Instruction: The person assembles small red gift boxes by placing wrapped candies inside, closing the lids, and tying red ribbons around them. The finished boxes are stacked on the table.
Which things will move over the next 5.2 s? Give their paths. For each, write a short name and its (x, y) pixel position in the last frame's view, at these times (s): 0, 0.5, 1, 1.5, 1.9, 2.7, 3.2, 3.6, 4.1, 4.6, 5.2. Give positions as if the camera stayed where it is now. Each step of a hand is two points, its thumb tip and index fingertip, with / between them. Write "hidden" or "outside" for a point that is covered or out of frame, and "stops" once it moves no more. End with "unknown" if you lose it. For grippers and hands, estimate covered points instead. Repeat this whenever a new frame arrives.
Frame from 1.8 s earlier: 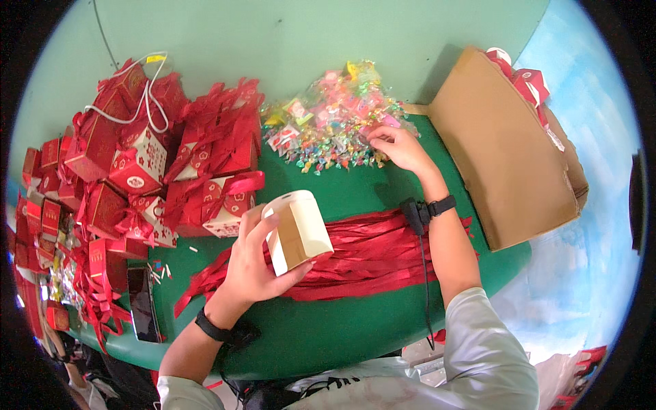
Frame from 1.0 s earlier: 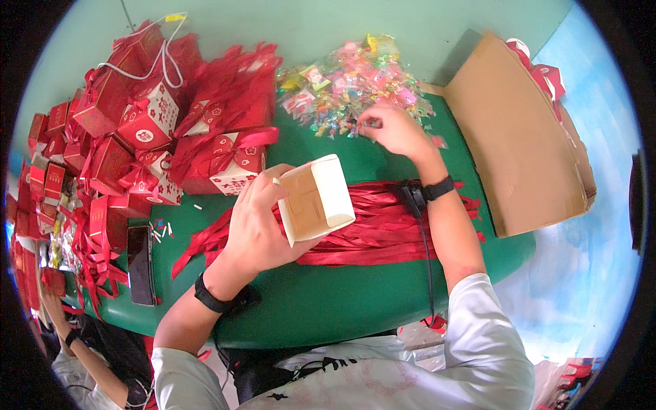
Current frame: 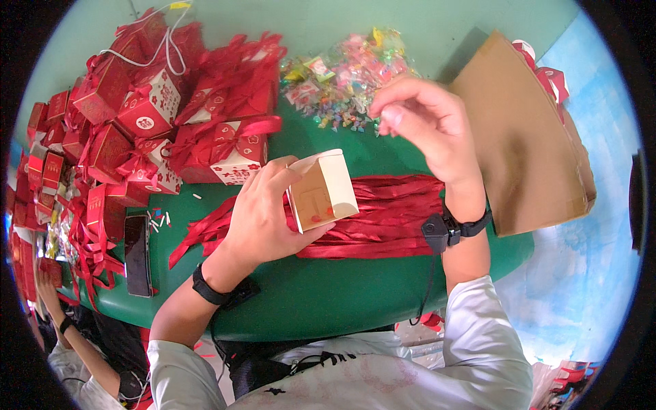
red and white gift box: (321, 192) (312, 192) (306, 184) (302, 158) (317, 157) (312, 177) (310, 187) (309, 179) (297, 176) (304, 184) (306, 185)
orange and red wrapped candies: (323, 214) (305, 190) (312, 194) (327, 182) (339, 171) (321, 190) (320, 198) (320, 197) (306, 199) (305, 213) (304, 214)
left hand: (324, 219)/(302, 169) (302, 212)/(280, 201) (310, 221)/(242, 184) (239, 195)/(241, 152) (265, 182)/(274, 139) (312, 249)/(269, 133) (311, 255)/(283, 151) (309, 231)/(278, 132) (305, 228)/(243, 135) (307, 228)/(265, 142) (310, 229)/(273, 147)
right hand: (372, 126)/(365, 115) (344, 169)/(334, 133) (332, 169)/(310, 130) (341, 135)/(310, 132) (339, 143)/(318, 120) (353, 161)/(301, 128) (346, 165)/(294, 139) (340, 155)/(291, 137) (381, 110)/(381, 101) (378, 135)/(380, 113) (383, 129)/(380, 119)

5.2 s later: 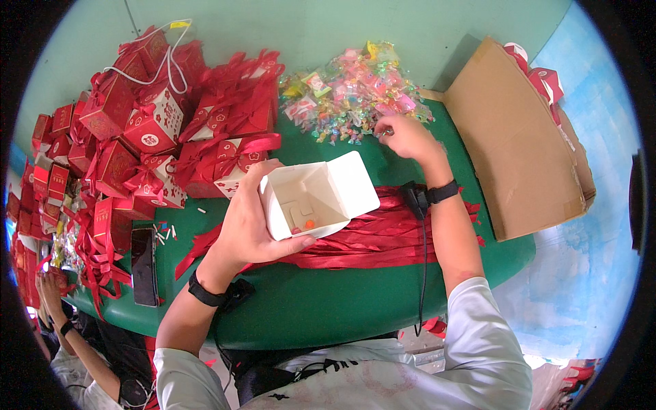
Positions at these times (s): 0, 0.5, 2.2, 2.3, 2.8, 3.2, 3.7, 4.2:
red and white gift box: (305, 199) (310, 196) (283, 182) (283, 182) (285, 180) (295, 186) (287, 185) (281, 187)
orange and red wrapped candies: (304, 227) (308, 222) (294, 193) (293, 193) (294, 192) (298, 195) hidden hidden
few small wrapped candies: (386, 131) (354, 150) (281, 201) (280, 201) (281, 201) (299, 207) hidden hidden
pink candy packet: (406, 102) (406, 102) (396, 108) (397, 107) (416, 84) (365, 102) (301, 189) (290, 174)
left hand: (311, 241)/(274, 163) (312, 235)/(275, 160) (285, 220)/(235, 151) (285, 220)/(235, 151) (289, 217)/(242, 149) (301, 221)/(252, 151) (278, 213)/(248, 147) (263, 199)/(238, 142)
right hand: (381, 141)/(378, 131) (354, 164)/(340, 141) (394, 109)/(401, 107) (394, 106)/(401, 105) (431, 82)/(423, 81) (393, 94)/(374, 86) (400, 85)/(393, 90) (387, 144)/(386, 125)

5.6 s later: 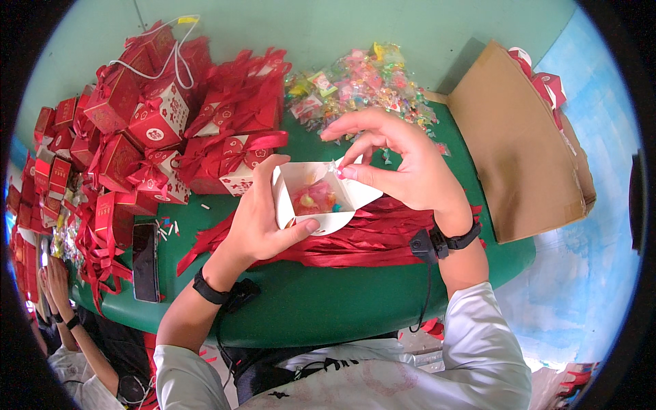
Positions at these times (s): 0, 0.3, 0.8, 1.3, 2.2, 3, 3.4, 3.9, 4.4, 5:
red and white gift box: (315, 196) (309, 192) (281, 177) (282, 180) (289, 196) (304, 163) (300, 165) (282, 173) (285, 183) (235, 175)
pink candy packet: (318, 194) (320, 191) (297, 173) (298, 175) (299, 179) hidden hidden hidden hidden hidden
handful of colorful wrapped candies: (328, 200) (309, 199) (286, 182) (288, 184) (296, 193) hidden hidden hidden hidden hidden
small red candy packet: (443, 150) (441, 149) (440, 148) (439, 148) (280, 221) hidden hidden hidden hidden hidden
left hand: (316, 226)/(279, 156) (304, 219)/(267, 151) (268, 209)/(229, 138) (274, 210)/(234, 140) (292, 257)/(225, 164) (304, 216)/(228, 139) (293, 209)/(284, 178) (269, 187)/(213, 137) (276, 197)/(277, 172) (196, 207)/(194, 138)
right hand: (347, 171)/(335, 133) (376, 136)/(366, 115) (378, 148)/(382, 160) (443, 128)/(443, 139) (357, 202)/(318, 155) (314, 157)/(309, 132) (308, 166)/(304, 136) (314, 155)/(293, 146) (310, 153)/(296, 157) (314, 245)/(323, 232)

